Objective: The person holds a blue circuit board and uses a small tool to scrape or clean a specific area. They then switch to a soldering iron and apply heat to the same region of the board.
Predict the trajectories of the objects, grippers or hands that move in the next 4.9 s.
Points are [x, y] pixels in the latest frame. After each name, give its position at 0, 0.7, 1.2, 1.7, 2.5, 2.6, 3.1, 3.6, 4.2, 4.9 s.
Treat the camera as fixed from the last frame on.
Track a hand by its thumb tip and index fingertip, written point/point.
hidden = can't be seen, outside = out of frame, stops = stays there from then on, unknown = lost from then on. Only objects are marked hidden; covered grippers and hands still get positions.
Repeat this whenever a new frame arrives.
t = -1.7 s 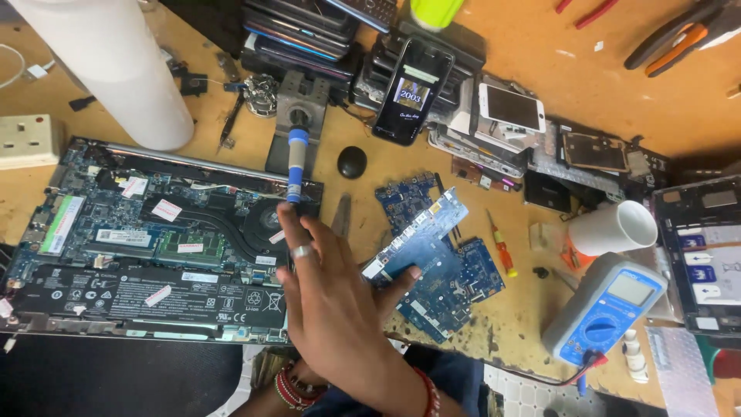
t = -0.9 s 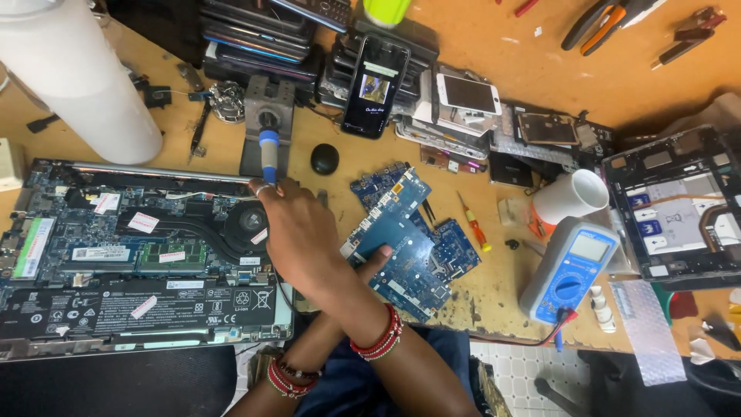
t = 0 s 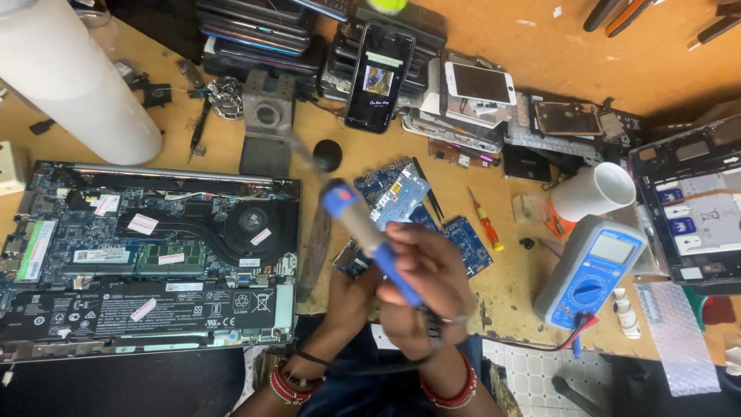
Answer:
blue circuit board with silver ports: [388, 232] [379, 243] [379, 243] [381, 246] [387, 239] stops
blue and grey soldering iron: [343, 202] [526, 243] [525, 244] [481, 240] [466, 244] [467, 245] [466, 245] [467, 248] [481, 249] [464, 249]
left hand: [387, 255]/[386, 235] [366, 281]/[370, 258] [363, 280]/[372, 257] [366, 281]/[373, 259] [384, 265]/[384, 257] [384, 269]/[381, 253] [384, 267]/[386, 259] [386, 269]/[387, 263] [389, 265]/[388, 253] [388, 260]/[385, 273]
right hand: [396, 278]/[400, 232] [544, 260]/[540, 251] [546, 256]/[539, 252] [482, 271]/[496, 265] [472, 274]/[488, 275] [472, 274]/[487, 275] [472, 274]/[488, 274] [472, 277]/[487, 279] [483, 285]/[497, 287] [473, 283]/[481, 285]

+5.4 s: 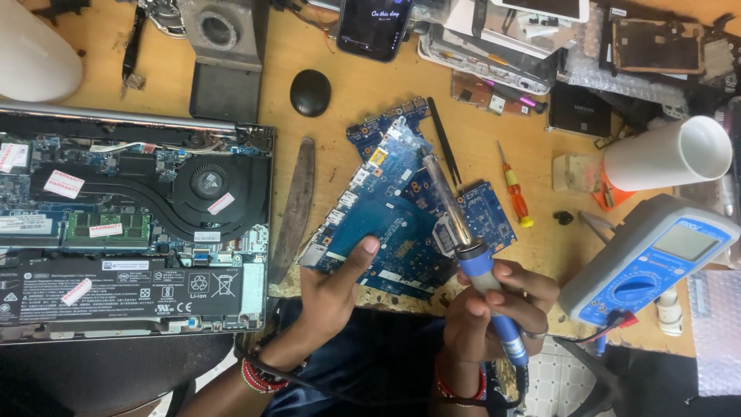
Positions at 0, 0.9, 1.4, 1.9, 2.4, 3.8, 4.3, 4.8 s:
left hand: [373, 251]/[372, 268] [373, 249]/[367, 274] [373, 253]/[371, 270] [372, 251]/[372, 267] [374, 243]/[370, 239] [372, 248]/[365, 269] [373, 243]/[374, 240] [372, 246]/[371, 256]

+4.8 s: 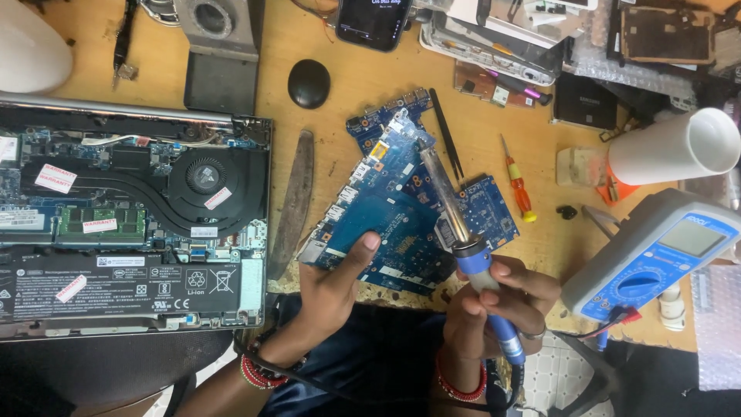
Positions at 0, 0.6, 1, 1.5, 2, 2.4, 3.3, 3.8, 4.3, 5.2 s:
blue and grey soldering iron: [471, 256] [471, 256] [470, 256] [474, 255] [470, 255] [475, 260] [473, 253] [472, 254] [470, 254] [487, 252]
left hand: [373, 242]/[372, 252] [373, 245]/[370, 260] [372, 255]/[378, 241] [373, 245]/[375, 260] [371, 248]/[372, 246] [372, 246]/[372, 228] [372, 238]/[367, 257] [372, 238]/[364, 259] [372, 239]/[365, 250] [371, 241]/[373, 233]
right hand: [479, 295]/[485, 299] [479, 288]/[484, 303] [479, 289]/[484, 302] [478, 291]/[486, 300] [477, 289]/[483, 300] [481, 297]/[489, 306] [475, 291]/[483, 298] [477, 290]/[485, 301] [475, 292]/[483, 299] [488, 294]/[511, 300]

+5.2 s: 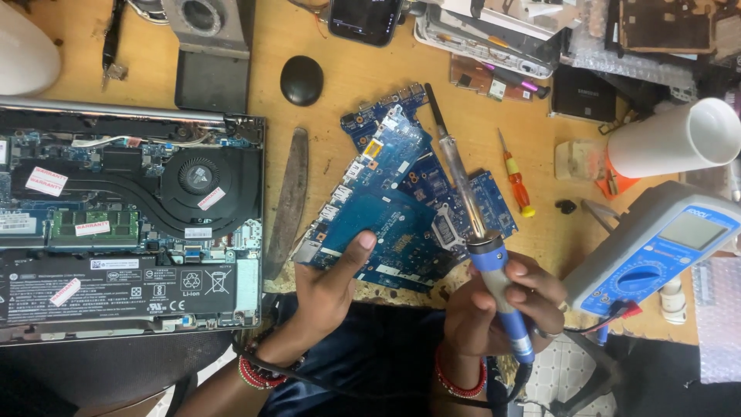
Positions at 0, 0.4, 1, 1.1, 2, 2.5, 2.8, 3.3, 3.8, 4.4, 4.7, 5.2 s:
blue and grey soldering iron: [487, 253] [476, 259] [467, 252] [467, 252] [472, 255] [468, 253] [462, 252] [508, 250] [476, 261] [468, 254] [468, 252] [503, 251]
left hand: [369, 242]/[371, 234] [370, 242]/[363, 245] [369, 237]/[369, 226] [371, 239]/[366, 255] [371, 239]/[368, 233] [369, 255]/[365, 247] [371, 242]/[367, 259] [369, 249]/[371, 266] [368, 253]/[364, 248] [369, 255]/[362, 250] [369, 257]/[373, 238] [370, 253]/[371, 255]
right hand: [488, 295]/[512, 301] [475, 297]/[494, 307] [465, 290]/[483, 302] [465, 289]/[483, 303] [473, 296]/[489, 304] [465, 291]/[483, 302] [456, 284]/[468, 300] [490, 288]/[505, 297] [483, 301]/[492, 309] [475, 293]/[485, 301] [475, 292]/[480, 298] [500, 296]/[514, 300]

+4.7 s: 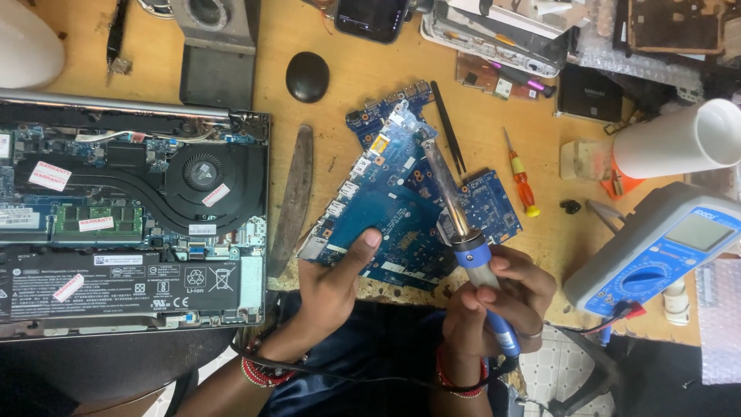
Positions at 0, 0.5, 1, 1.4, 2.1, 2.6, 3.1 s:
blue and grey soldering iron: [471, 250] [506, 249] [478, 255] stops
left hand: [371, 255]/[375, 235] [372, 250]/[373, 252] [373, 246]/[370, 252] [375, 239]/[357, 258] [374, 247]/[374, 259] [371, 248]/[373, 239] [373, 244]/[359, 258]
right hand: [478, 290]/[482, 296] [503, 294]/[516, 298] [486, 302]/[497, 303] stops

